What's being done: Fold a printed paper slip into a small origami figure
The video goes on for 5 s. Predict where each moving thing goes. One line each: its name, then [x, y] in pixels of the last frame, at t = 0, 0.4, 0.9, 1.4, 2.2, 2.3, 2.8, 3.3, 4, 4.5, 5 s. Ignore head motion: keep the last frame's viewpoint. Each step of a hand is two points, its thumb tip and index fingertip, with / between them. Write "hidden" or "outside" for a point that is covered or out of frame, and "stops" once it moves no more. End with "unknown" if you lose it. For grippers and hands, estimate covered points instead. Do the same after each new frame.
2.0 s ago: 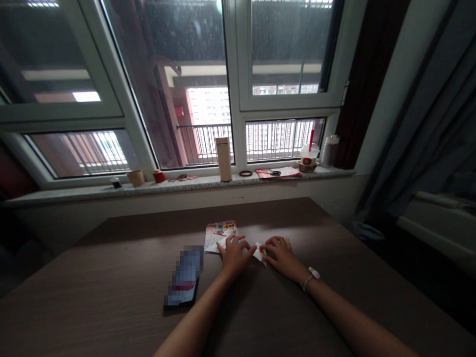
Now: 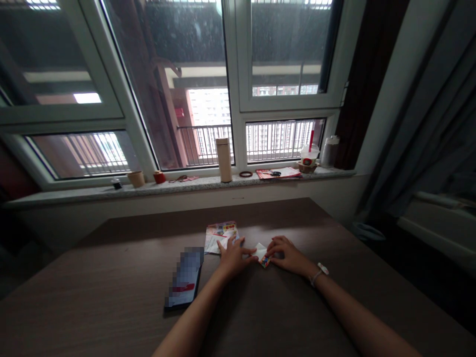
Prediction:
right hand: [269, 261]/[265, 258] [269, 254]/[267, 255] [270, 254]/[266, 251] [269, 253]/[265, 251] [266, 250]/[262, 244] [264, 250]/[262, 246] [265, 251]/[265, 249] [264, 253]/[264, 248] [267, 251]/[264, 246] [271, 257]/[267, 247] [266, 257]/[265, 247]

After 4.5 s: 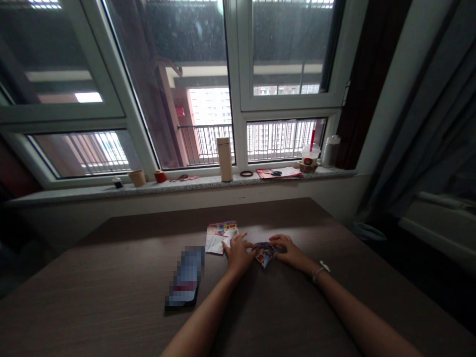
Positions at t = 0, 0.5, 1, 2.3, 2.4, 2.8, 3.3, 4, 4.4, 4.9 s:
left hand: [256, 248]/[255, 249] [256, 249]/[256, 249] [262, 256]/[255, 248] [262, 260]/[255, 247] [262, 260]/[255, 247] [263, 261]/[255, 247] [262, 261]/[255, 247] [257, 244]/[257, 239] [256, 242]/[259, 240] [254, 239]/[257, 237]
right hand: [272, 256]/[268, 246] [267, 256]/[266, 247] [265, 257]/[265, 248] [269, 251]/[268, 250] [269, 251]/[269, 251] [268, 249]/[270, 251] [269, 249]/[270, 252] [267, 250]/[267, 252] [266, 254]/[266, 255] [267, 254]/[267, 257]

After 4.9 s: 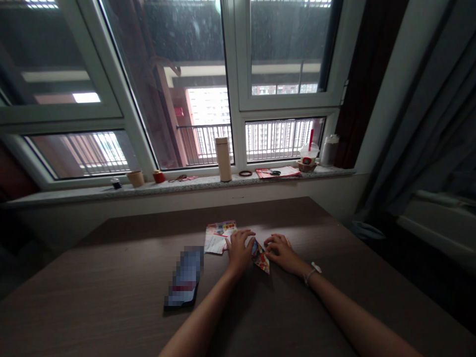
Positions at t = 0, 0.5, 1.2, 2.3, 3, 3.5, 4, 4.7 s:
small folded printed paper: [261, 256] [261, 256] [263, 258] [262, 260] [261, 257] [262, 260] [258, 256] [264, 242]
left hand: [253, 239]/[256, 236] [258, 247]/[257, 246] [260, 248]/[259, 247] [257, 245]/[257, 245] [255, 240]/[256, 241] [259, 246]/[258, 247] [254, 241]/[254, 242] [249, 243]/[251, 240]
right hand: [266, 254]/[266, 256] [265, 253]/[265, 253] [266, 251]/[265, 252] [264, 251]/[264, 253] [265, 251]/[265, 253] [264, 248]/[264, 250] [264, 253]/[264, 254] [272, 242]/[270, 244]

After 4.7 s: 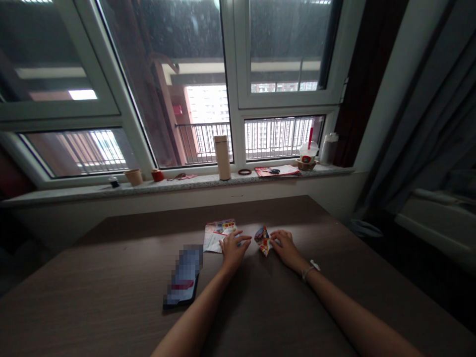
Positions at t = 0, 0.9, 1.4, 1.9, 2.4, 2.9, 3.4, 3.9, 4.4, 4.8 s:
small folded printed paper: [263, 240] [262, 247] [260, 251] [260, 253] [260, 252] [260, 253] [260, 252] [260, 253] [261, 255] [263, 256]
left hand: [248, 242]/[251, 239] [252, 246]/[254, 245] [254, 248]/[254, 249] [254, 249]/[252, 250] [255, 248]/[252, 249] [256, 249]/[250, 245] [255, 249]/[249, 243] [255, 249]/[249, 243] [256, 251]/[252, 248] [258, 253]/[255, 251]
right hand: [271, 240]/[269, 243] [269, 245]/[268, 246] [266, 248]/[266, 249] [265, 249]/[265, 250] [264, 251]/[266, 248] [261, 252]/[263, 249] [257, 256]/[263, 250] [261, 270]/[263, 250] [264, 243]/[263, 241] [263, 242]/[263, 244]

